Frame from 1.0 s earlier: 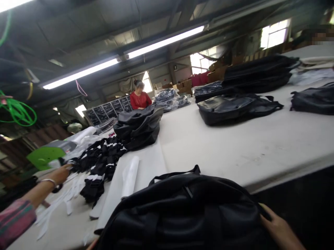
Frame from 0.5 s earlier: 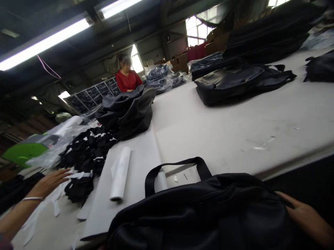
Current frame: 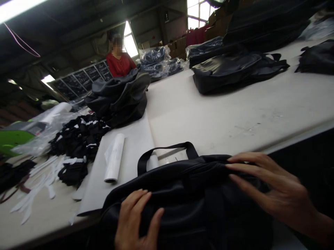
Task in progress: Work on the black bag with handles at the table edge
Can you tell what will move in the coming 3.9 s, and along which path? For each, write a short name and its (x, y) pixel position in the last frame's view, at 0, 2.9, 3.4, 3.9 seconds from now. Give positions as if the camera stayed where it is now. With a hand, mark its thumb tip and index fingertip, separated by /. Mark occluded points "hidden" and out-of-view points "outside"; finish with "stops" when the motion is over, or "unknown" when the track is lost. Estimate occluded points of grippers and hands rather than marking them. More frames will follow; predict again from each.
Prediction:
black bag with handles: (188, 205) (175, 192) (172, 211) (187, 203)

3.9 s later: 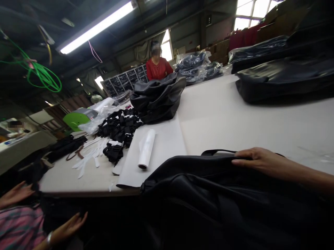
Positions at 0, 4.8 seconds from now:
right hand: (229, 162)/(236, 169) (162, 165)/(160, 181)

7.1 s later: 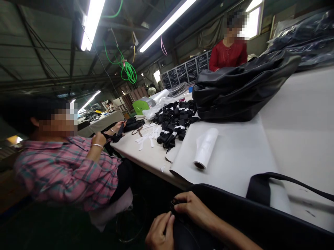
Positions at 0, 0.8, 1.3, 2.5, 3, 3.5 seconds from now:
black bag with handles: (250, 226) outside outside outside outside outside
bundled black strap with white tie: (190, 228) (224, 241) outside hidden outside hidden
left hand: (170, 215)/(172, 213) (171, 208)/(168, 209) (218, 222)/(224, 215) (239, 205)/(272, 223) (233, 215)/(262, 224) outside
right hand: (177, 211)/(177, 214) outside outside unknown

